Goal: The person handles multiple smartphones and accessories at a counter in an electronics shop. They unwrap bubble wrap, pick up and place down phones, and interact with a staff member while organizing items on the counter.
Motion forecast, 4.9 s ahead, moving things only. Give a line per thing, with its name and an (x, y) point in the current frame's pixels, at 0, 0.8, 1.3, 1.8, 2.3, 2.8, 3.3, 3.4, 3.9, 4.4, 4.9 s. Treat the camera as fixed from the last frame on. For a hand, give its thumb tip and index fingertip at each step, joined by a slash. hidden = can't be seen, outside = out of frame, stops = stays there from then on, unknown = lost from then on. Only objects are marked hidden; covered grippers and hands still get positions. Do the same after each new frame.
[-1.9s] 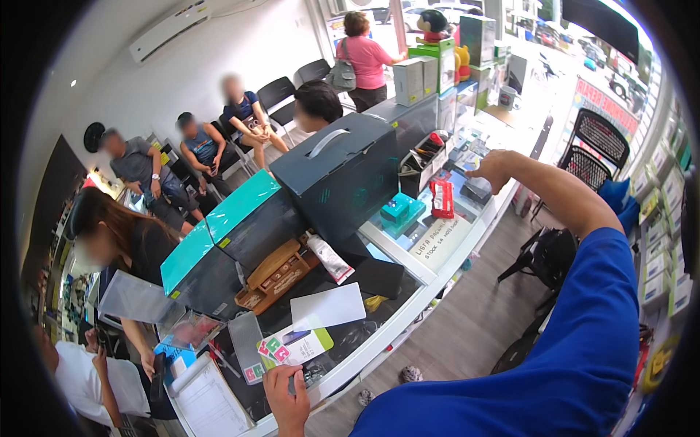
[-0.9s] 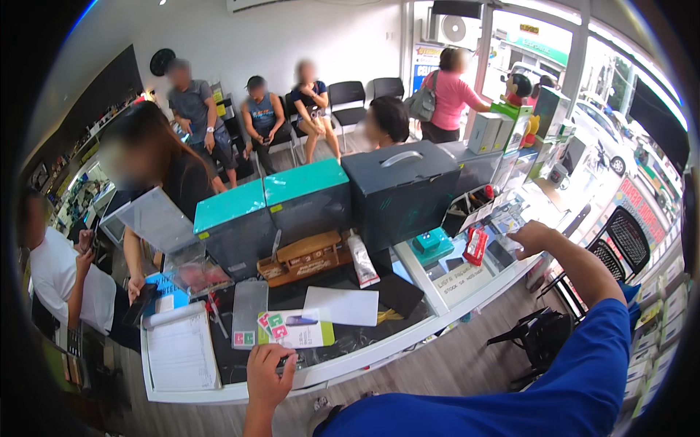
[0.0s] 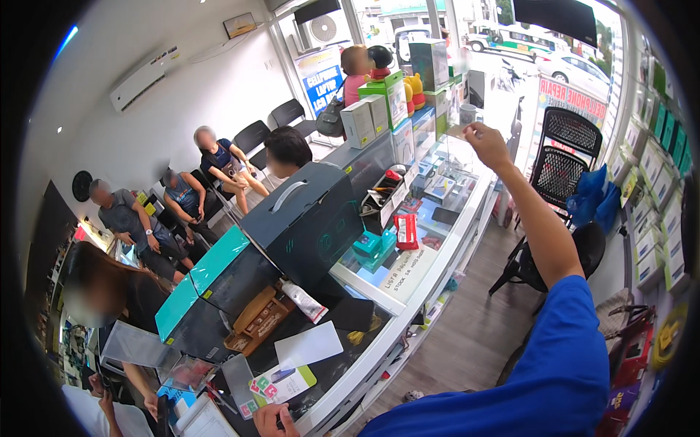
clear glass screen protector: (456, 132) (297, 372) outside hidden hidden hidden (112, 407) (105, 394) (114, 375) hidden hidden
small silver tool: (280, 422) hidden hidden hidden hidden hidden outside outside (112, 391) hidden hidden
left hand: (284, 410)/(282, 406) outside/(263, 427) outside unknown
right hand: (468, 130)/(466, 132) (317, 359)/(302, 358) outside unknown

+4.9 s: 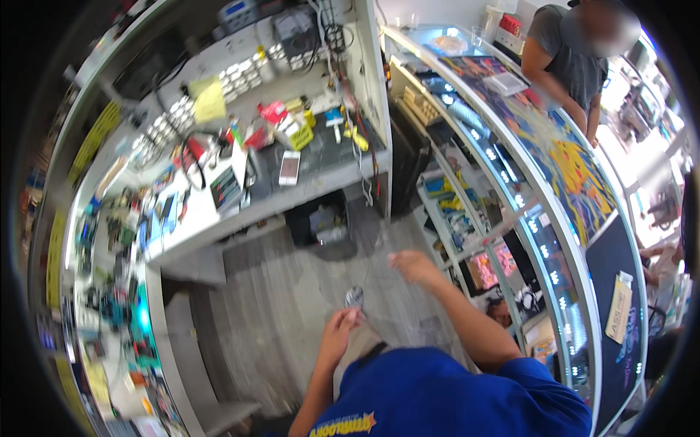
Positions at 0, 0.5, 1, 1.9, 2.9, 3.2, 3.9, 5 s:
left hand: (352, 313)/(359, 311) (273, 285)/(280, 291) (414, 284)/(416, 284) outside unknown
right hand: (391, 257)/(392, 266) (335, 208)/(342, 216) (456, 303)/(448, 315) outside unknown

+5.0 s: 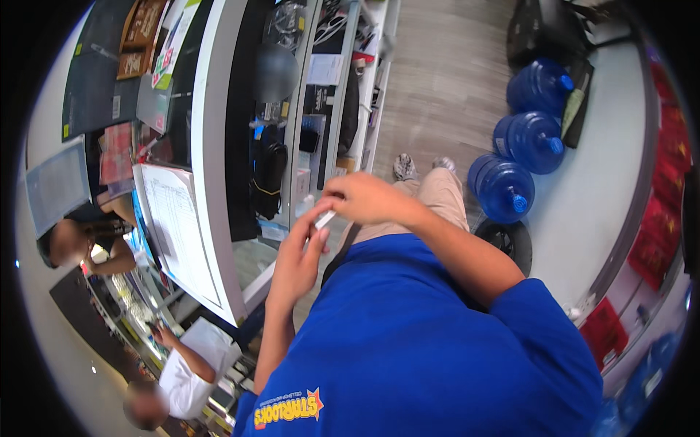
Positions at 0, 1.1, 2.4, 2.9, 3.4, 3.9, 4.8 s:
left hand: (327, 232)/(328, 208) (172, 281)/(173, 270) (144, 306)/(141, 308) (229, 362)/(220, 351) unknown
right hand: (327, 205)/(333, 203) (284, 107)/(321, 122) (167, 108)/(198, 105) (40, 183)/(92, 173) (421, 18)/(416, 41) (458, 41)/(455, 54) (440, 172)/(445, 175)

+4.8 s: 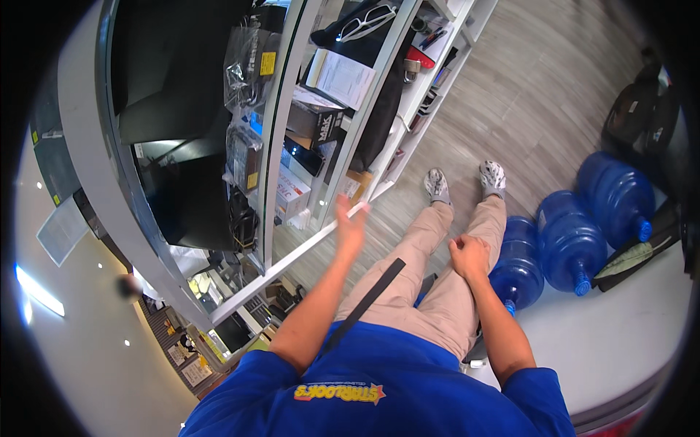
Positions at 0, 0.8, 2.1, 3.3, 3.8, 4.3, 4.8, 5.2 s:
bubble wrap sleeve: hidden (300, 185) (106, 321) (155, 295) (147, 308) (165, 314) (137, 291) (134, 288)
dark gray smartphone: hidden (300, 185) (107, 322) (159, 296) (137, 299) (154, 303) (134, 289) (134, 288)
left hand: (364, 205)/(342, 194) (283, 159)/(296, 140) (136, 325)/(119, 311) (150, 300)/(153, 284) (115, 290)/(117, 277) (128, 288)/(130, 274) (125, 312)/(119, 291) (141, 302)/(138, 287)
right hand: (452, 243)/(457, 245) (456, 225)/(460, 226) (79, 356)/(79, 336) (141, 290)/(158, 272) (136, 305)/(147, 295) (142, 297)/(154, 289) (144, 308)/(133, 272) (151, 288)/(120, 269)

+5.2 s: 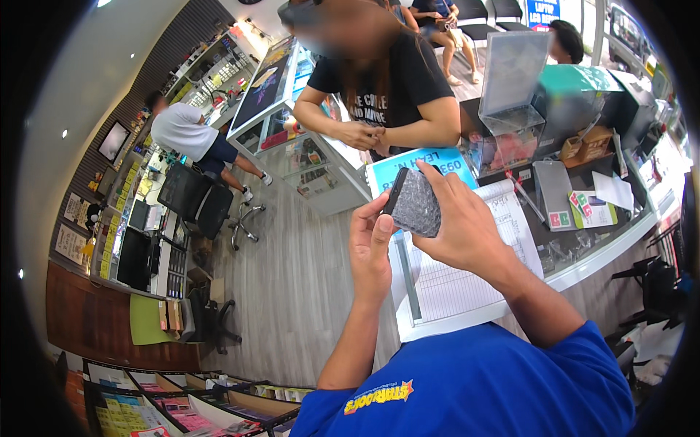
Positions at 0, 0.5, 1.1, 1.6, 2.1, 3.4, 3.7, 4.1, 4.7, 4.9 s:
bubble wrap sleeve: (419, 204) (390, 226) (367, 191) (392, 182) (407, 176) (386, 122) stops
dark gray smartphone: (415, 202) (390, 227) (367, 191) (393, 183) (408, 177) (383, 119) stops
purple smartphone: (433, 193) (433, 193) (427, 200) (438, 202) (468, 259) (458, 249) (458, 249) (458, 249) (481, 250) (477, 225)
black phone case: (433, 193) (433, 193) (427, 200) (438, 202) (468, 259) (458, 249) (458, 249) (458, 249) (481, 250) (477, 225)
left hand: (383, 218)/(381, 196) (367, 221)/(358, 206) (352, 207)/(338, 200) (384, 199)/(368, 195) (398, 206)/(383, 196) (106, 351)/(76, 252) (173, 336)/(140, 240) (227, 361)/(203, 300) (473, 259)/(462, 230) (459, 237)/(457, 232)
right hand: (421, 234)/(426, 164) (402, 250)/(399, 184) (420, 228)/(444, 171) (440, 208)/(456, 171) (482, 254)/(471, 227) unknown

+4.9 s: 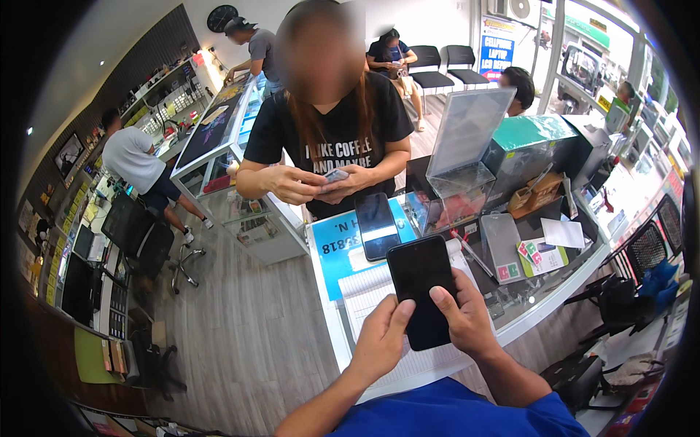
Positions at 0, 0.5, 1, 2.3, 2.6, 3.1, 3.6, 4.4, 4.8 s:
purple smartphone: (424, 292) (394, 334) (418, 321) (481, 272) (488, 282) (485, 282) (404, 314) (400, 304) (400, 294)
black phone case: (424, 292) (394, 334) (418, 321) (404, 315) (405, 314) (403, 313) (402, 317) (400, 304) (400, 294)
left hand: (406, 304)/(403, 297) (360, 311)/(366, 291) (372, 316)/(384, 298) (365, 302)/(375, 300) (362, 302)/(372, 302) (361, 303)/(372, 300) (363, 307)/(371, 303) (379, 314)/(384, 318) (391, 310)/(388, 305)
right hand: (431, 297)/(426, 270) (402, 334)/(397, 320) (399, 313)/(419, 306) (510, 265)/(484, 228) (537, 258)/(501, 235) (537, 267)/(500, 235) (374, 350)/(375, 291) (400, 337)/(403, 276) (410, 304)/(412, 285)

